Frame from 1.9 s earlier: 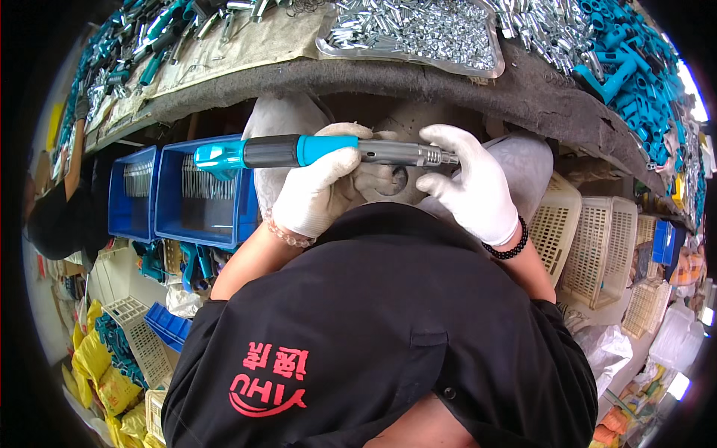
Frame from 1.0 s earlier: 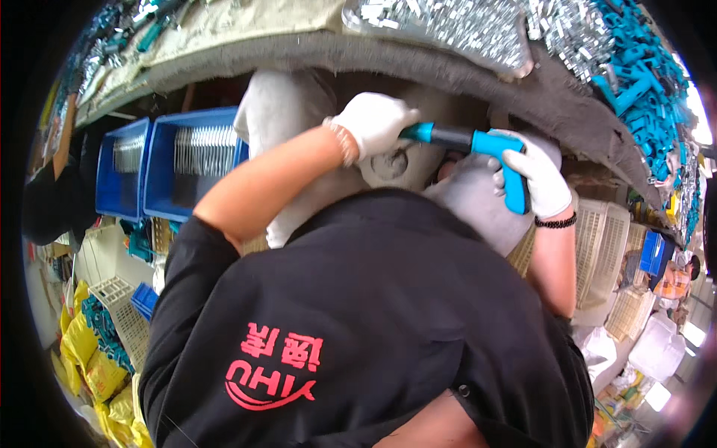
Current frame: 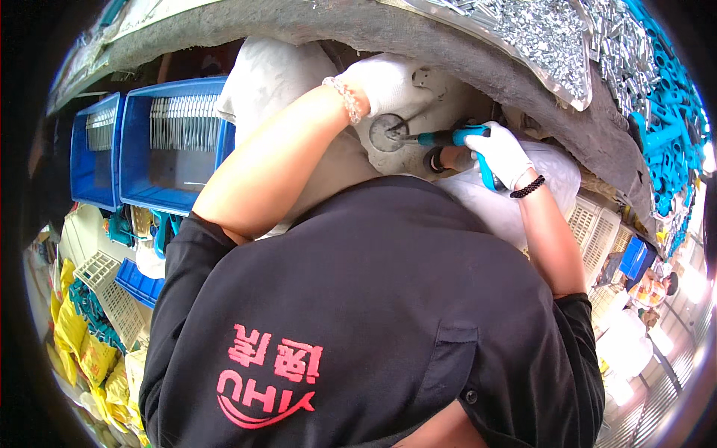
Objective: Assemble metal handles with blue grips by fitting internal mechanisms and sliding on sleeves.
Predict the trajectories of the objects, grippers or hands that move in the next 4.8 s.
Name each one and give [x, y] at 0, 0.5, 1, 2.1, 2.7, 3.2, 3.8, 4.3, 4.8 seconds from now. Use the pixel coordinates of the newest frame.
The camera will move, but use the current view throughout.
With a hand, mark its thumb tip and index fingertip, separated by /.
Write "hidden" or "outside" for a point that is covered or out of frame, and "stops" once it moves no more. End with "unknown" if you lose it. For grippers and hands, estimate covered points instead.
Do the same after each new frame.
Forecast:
assembled teal and black pistol-grip tool: [448, 138] [447, 129] hidden hidden [477, 182] [572, 254] [491, 213] hidden hidden
left hand: [431, 94]/[421, 69] [429, 97]/[422, 69] [429, 145]/[432, 132] [417, 141]/[421, 130] [414, 171]/[431, 153] [528, 230]/[551, 177] [412, 142]/[415, 105] [410, 126]/[412, 103] [405, 147]/[406, 115]
right hand: [467, 138]/[474, 140] [459, 134]/[465, 135] [428, 152]/[428, 151] [429, 144]/[431, 142] [522, 244]/[528, 231] [562, 308]/[576, 300] [522, 189]/[523, 187] [493, 176]/[501, 171] [534, 180]/[537, 179]

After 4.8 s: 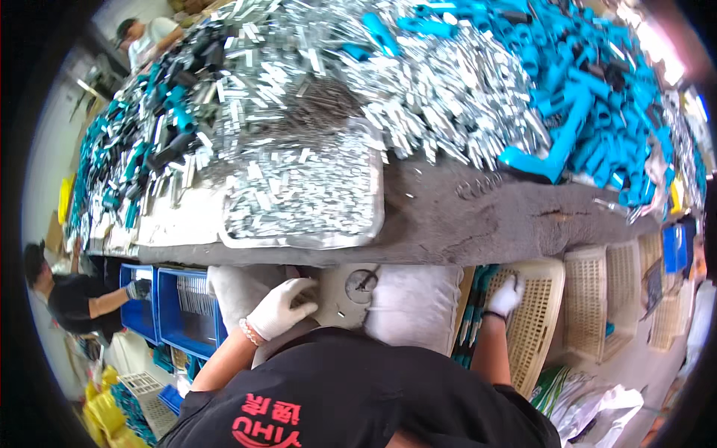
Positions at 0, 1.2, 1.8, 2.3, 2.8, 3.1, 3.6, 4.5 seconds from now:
slotted silver metal tube: hidden [298, 90] [283, 300] [297, 312] [280, 301] [290, 295] [277, 293] [307, 126]
dark coil spring: hidden hidden hidden hidden [307, 122] [333, 123] [374, 126] [329, 111]
left hand: [314, 306]/[314, 282] [189, 176]/[190, 150] [301, 317]/[302, 288] [282, 315]/[282, 308] [261, 314]/[278, 308] [276, 307]/[281, 303] [261, 302]/[266, 300] [321, 149]/[310, 112]
right hand: [512, 275]/[517, 271] [295, 90]/[298, 78] [265, 284]/[266, 254] [322, 78]/[319, 67] [315, 126]/[304, 102] [313, 53]/[317, 17] [384, 133]/[380, 105] [318, 134]/[326, 101]

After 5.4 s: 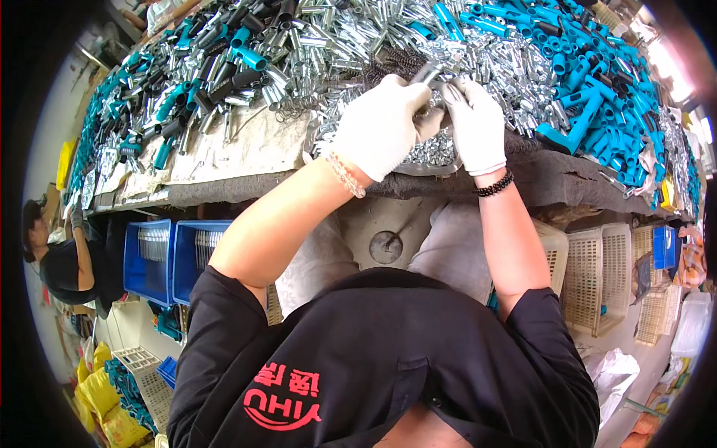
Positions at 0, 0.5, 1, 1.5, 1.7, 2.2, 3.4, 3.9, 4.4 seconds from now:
slotted silver metal tube: [423, 78] [403, 103] [338, 252] [236, 245] [233, 242] [224, 230] [366, 240] [365, 241] [371, 240]
steel barrel rod: hidden hidden hidden hidden hidden [248, 241] [332, 254] [336, 257] [343, 255]
small steel plunger: [451, 92] [447, 105] [358, 238] hidden hidden hidden [417, 215] [408, 220] [397, 225]
left hand: [435, 116]/[416, 104] [417, 139]/[398, 105] [327, 271]/[328, 234] [251, 252]/[248, 251] [256, 249]/[253, 248] [244, 257]/[242, 251] [343, 263]/[342, 241] [347, 265]/[341, 247] [352, 264]/[347, 246]
right hand: [445, 91]/[445, 86] [461, 121]/[458, 93] [359, 251]/[353, 228] [371, 227]/[362, 216] [383, 223]/[376, 213] [319, 242]/[309, 220] [399, 224]/[406, 217] [391, 227]/[397, 224] [404, 216]/[397, 218]

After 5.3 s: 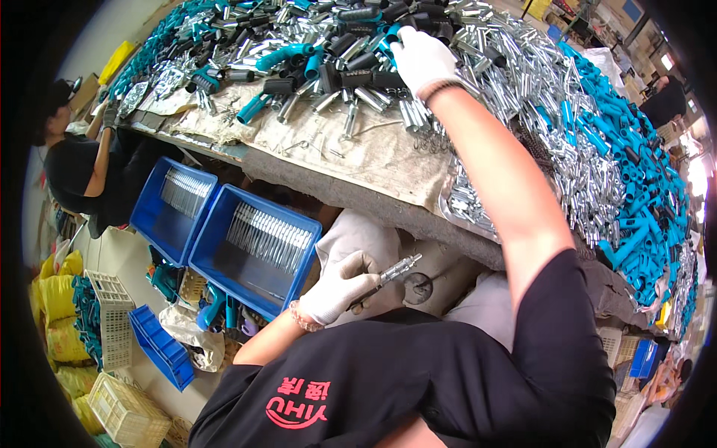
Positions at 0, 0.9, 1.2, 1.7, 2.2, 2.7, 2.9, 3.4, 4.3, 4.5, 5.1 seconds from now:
slotted silver metal tube: [397, 269] [443, 303] [453, 302] hidden hidden hidden hidden hidden hidden hidden hidden
steel barrel rod: [361, 296] [400, 313] [411, 315] [419, 318] [415, 321] hidden hidden hidden [417, 323] [413, 321] [403, 322]
teal slotted plastic sleeve: [393, 40] [486, 297] [491, 296] [473, 308] [469, 309] [442, 314] [446, 314] [457, 312] [457, 313] [452, 312] [440, 284]
left hand: [378, 279]/[377, 281] [422, 298]/[418, 297] [434, 302]/[429, 301] [443, 308]/[436, 307] [444, 312]/[434, 309] [442, 330]/[436, 318] [444, 329]/[440, 317] [446, 330]/[440, 308] [436, 302]/[439, 300] [440, 297]/[438, 295] [447, 292]/[446, 284]
right hand: [397, 49]/[404, 45] [511, 291]/[509, 281] [514, 295]/[511, 284] [491, 317]/[496, 302] [484, 319]/[489, 304] [448, 313]/[457, 303] [427, 310]/[447, 301] [464, 289]/[460, 270] [483, 296]/[476, 299] [481, 299]/[475, 300] [496, 219]/[494, 207]

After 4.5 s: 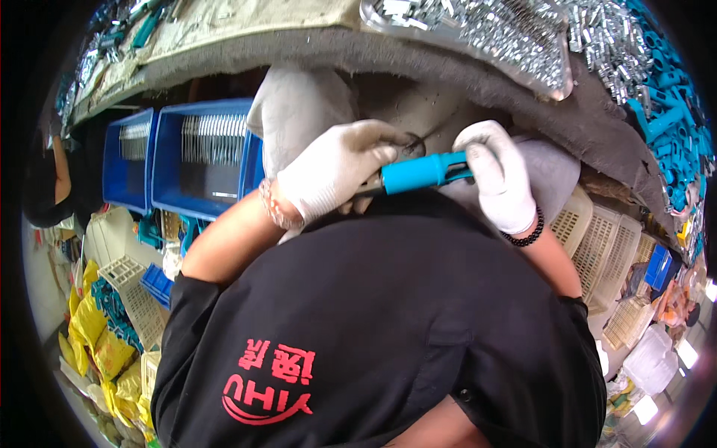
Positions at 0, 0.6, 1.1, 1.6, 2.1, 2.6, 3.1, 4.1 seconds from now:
steel barrel rod: [367, 188] [346, 192] [337, 185] [352, 185] [366, 186] [383, 165] [396, 157] [408, 149]
teal slotted plastic sleeve: [430, 170] [400, 128] [391, 116] [391, 123] [407, 129] [442, 86] [451, 73] [455, 65]
small silver pin: hidden hidden [448, 28] [407, 114] hidden hidden hidden hidden
left hand: [398, 147]/[403, 146] [398, 135]/[409, 129] [384, 120]/[405, 121] [400, 136]/[403, 125] [401, 141]/[414, 126] [432, 90]/[440, 74] [445, 83]/[447, 64] [441, 66]/[452, 60]
right hand: [467, 147]/[459, 150] [465, 22]/[458, 8] [466, 34]/[450, 23] [422, 118]/[415, 100] [432, 132]/[430, 111] [510, 39]/[512, 35] [523, 56]/[523, 44] [545, 55]/[541, 41]

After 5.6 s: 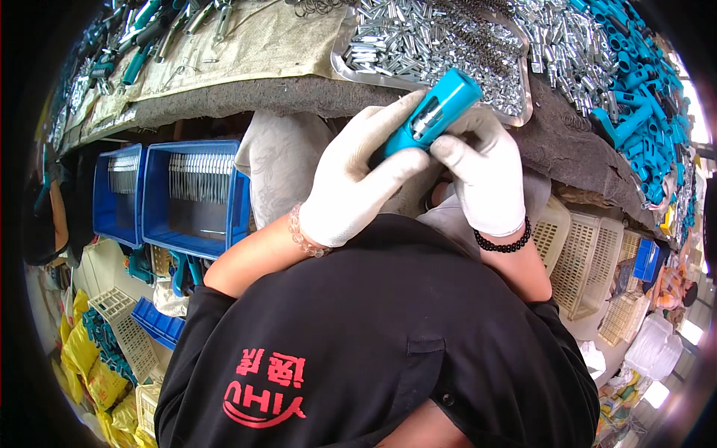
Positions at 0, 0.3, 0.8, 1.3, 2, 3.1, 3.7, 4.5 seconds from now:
steel barrel rod: hidden [357, 204] [343, 215] [350, 217] [343, 224] [234, 139] [238, 218] hidden
teal slotted plastic sleeve: [429, 118] [386, 121] [378, 120] [387, 124] [400, 149] [184, 95] [242, 142] [383, 189]
black rubber grip sleeve: hidden hidden hidden hidden hidden hidden [317, 1] [432, 150]
left hand: [416, 156]/[414, 104] [380, 112]/[406, 120] [359, 100]/[418, 121] [357, 102]/[407, 133] [366, 115]/[414, 162] [153, 110]/[185, 89] [220, 137]/[253, 143] [393, 148]/[422, 166]
right hand: [430, 140]/[436, 135] [484, 94]/[491, 82] [491, 94]/[489, 86] [405, 145]/[411, 128] [403, 165]/[399, 127] [238, 149]/[241, 118] [320, 5]/outside [432, 159]/[430, 103]

